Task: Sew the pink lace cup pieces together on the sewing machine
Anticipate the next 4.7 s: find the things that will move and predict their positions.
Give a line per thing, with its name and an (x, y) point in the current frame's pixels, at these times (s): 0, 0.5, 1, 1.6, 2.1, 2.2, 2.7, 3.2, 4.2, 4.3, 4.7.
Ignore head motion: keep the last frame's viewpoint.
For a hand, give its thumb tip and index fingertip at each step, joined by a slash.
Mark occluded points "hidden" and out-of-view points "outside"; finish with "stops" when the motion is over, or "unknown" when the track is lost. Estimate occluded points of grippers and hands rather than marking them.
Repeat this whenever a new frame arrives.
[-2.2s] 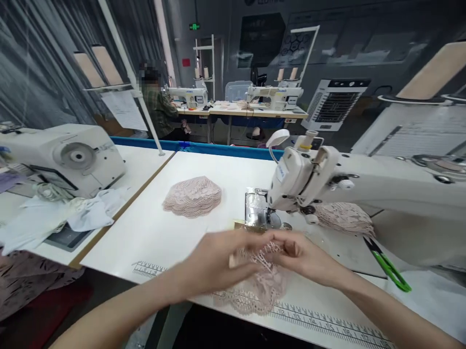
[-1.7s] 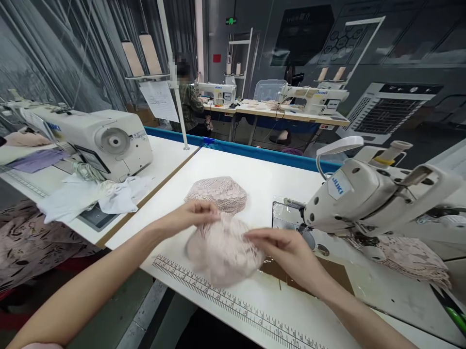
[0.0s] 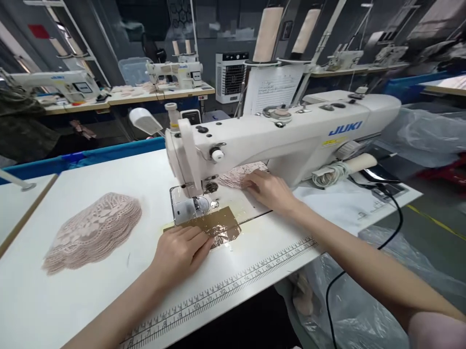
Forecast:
pink lace cup piece: (239, 175) (238, 176) (203, 269) (205, 254) (205, 250) (204, 250) (205, 251) (206, 252) (203, 257) stops
left hand: (208, 238)/(203, 247) (197, 231)/(195, 236) (200, 232)/(196, 238) (197, 227)/(189, 231) (191, 228)/(188, 234) (191, 228)/(188, 235) (191, 228)/(188, 235) (193, 231)/(189, 236) (193, 236)/(196, 235) stops
right hand: (254, 185)/(245, 182) (240, 188)/(240, 193) (188, 263)/(188, 261) (203, 224)/(200, 227) (205, 223)/(201, 225) (205, 224)/(201, 224) (205, 223)/(202, 225) (205, 226)/(198, 228) (212, 236)/(208, 238) stops

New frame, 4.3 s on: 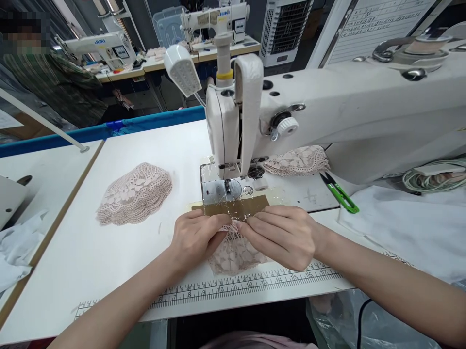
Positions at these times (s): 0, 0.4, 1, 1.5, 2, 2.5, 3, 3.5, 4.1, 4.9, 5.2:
pink lace cup piece: (237, 251) (236, 250) (236, 250) (236, 251) (246, 237) (245, 229) (245, 223) (246, 224) (246, 220) (238, 205) (237, 197)
left hand: (225, 223)/(227, 223) (224, 222)/(226, 222) (225, 221)/(229, 221) (226, 222)/(231, 223) (230, 215)/(228, 202) (233, 215)/(237, 203) (238, 217)/(236, 199) (238, 218)/(234, 199) (237, 213)/(233, 197) (225, 214)/(223, 217) (226, 201)/(218, 210)
right hand: (249, 227)/(243, 228) (246, 225)/(243, 227) (243, 219)/(241, 222) (248, 229)/(244, 234) (237, 201)/(233, 204) (247, 199)/(241, 198) (240, 199)/(241, 194) (242, 198)/(237, 190) (242, 195)/(237, 187) (250, 210)/(252, 211) (252, 191)/(241, 191)

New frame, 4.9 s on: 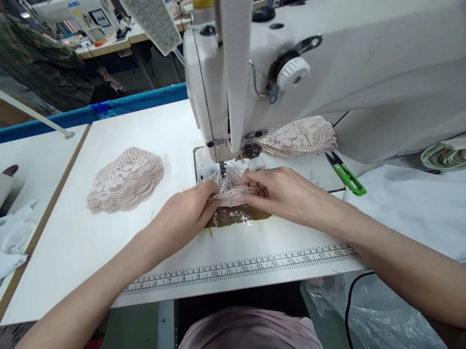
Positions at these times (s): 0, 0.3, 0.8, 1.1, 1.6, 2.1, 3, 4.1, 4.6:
pink lace cup piece: (232, 189) (231, 181) (230, 190) (229, 192) (229, 188) (228, 182) (228, 178) (227, 176) (225, 171)
left hand: (217, 200)/(215, 202) (219, 185)/(210, 196) (225, 199)/(218, 211) (221, 207)/(228, 202) (220, 203)/(231, 196) (218, 192)/(227, 185) (217, 179)/(223, 190) (217, 191)/(230, 184) (221, 202)/(230, 191)
right hand: (244, 194)/(246, 195) (246, 174)/(235, 174) (245, 191)/(237, 196) (247, 193)/(237, 199) (246, 190)/(236, 194) (245, 180)/(233, 183) (236, 177)/(230, 177) (240, 178)/(230, 182) (232, 190)/(229, 186)

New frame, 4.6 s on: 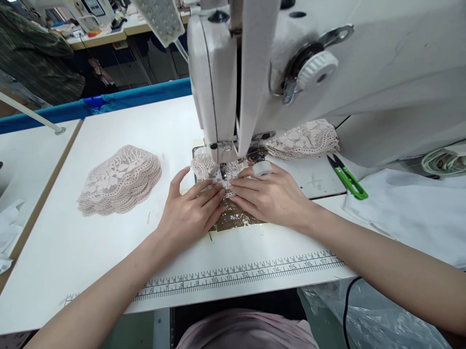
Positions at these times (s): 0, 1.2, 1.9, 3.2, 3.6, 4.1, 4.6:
pink lace cup piece: (226, 173) (214, 164) (212, 169) (232, 207) (231, 207) (229, 200) (230, 196)
left hand: (222, 206)/(231, 194) (222, 197)/(227, 182) (219, 192)/(213, 183) (228, 203)/(229, 186) (229, 201)/(228, 184) (230, 229)/(228, 204) (224, 212)/(230, 193)
right hand: (233, 193)/(230, 188) (234, 183)/(231, 177) (238, 182)/(231, 176) (238, 186)/(232, 180) (239, 185)/(232, 178) (238, 193)/(232, 190) (243, 193)/(234, 200)

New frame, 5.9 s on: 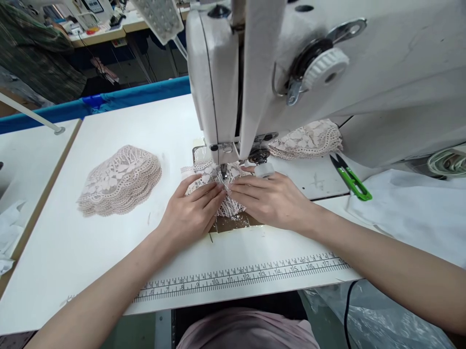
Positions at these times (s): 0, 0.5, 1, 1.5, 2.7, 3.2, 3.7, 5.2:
pink lace cup piece: (227, 191) (222, 179) (217, 171) (213, 165) (204, 202) (226, 233) (226, 236) (226, 240)
left hand: (218, 203)/(229, 192) (216, 203)/(228, 193) (221, 202)/(227, 190) (220, 197)/(227, 185) (238, 249)/(232, 239) (217, 195)/(212, 195) (209, 196)/(207, 197) (217, 205)/(214, 204)
right hand: (241, 193)/(231, 194) (238, 194)/(230, 193) (238, 193)/(230, 189) (236, 190)/(229, 186) (233, 212)/(223, 219) (240, 196)/(229, 195) (241, 201)/(235, 205) (232, 202)/(229, 207)

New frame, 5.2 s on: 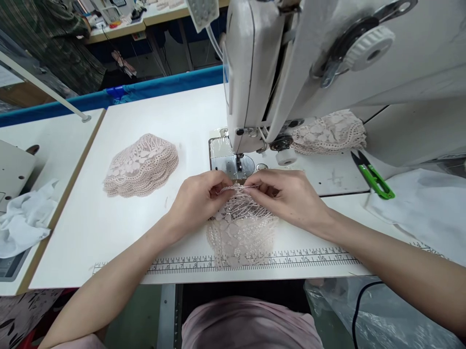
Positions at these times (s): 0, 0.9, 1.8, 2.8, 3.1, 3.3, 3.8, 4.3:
pink lace cup piece: (241, 224) (245, 226) (249, 231) (278, 245) (274, 230) (277, 228) (270, 217) (269, 211)
left hand: (233, 191)/(230, 190) (230, 188)/(233, 191) (232, 188)/(234, 189) (253, 211)/(248, 215) (241, 192)/(241, 185) (244, 197)/(249, 191) (239, 189)/(246, 181) (240, 189)/(248, 178)
right hand: (248, 189)/(245, 193) (251, 191)/(247, 191) (256, 195)/(250, 201) (258, 199)/(258, 207) (252, 178)/(246, 182) (253, 174)/(248, 176) (250, 178)/(248, 166) (253, 175)/(248, 167)

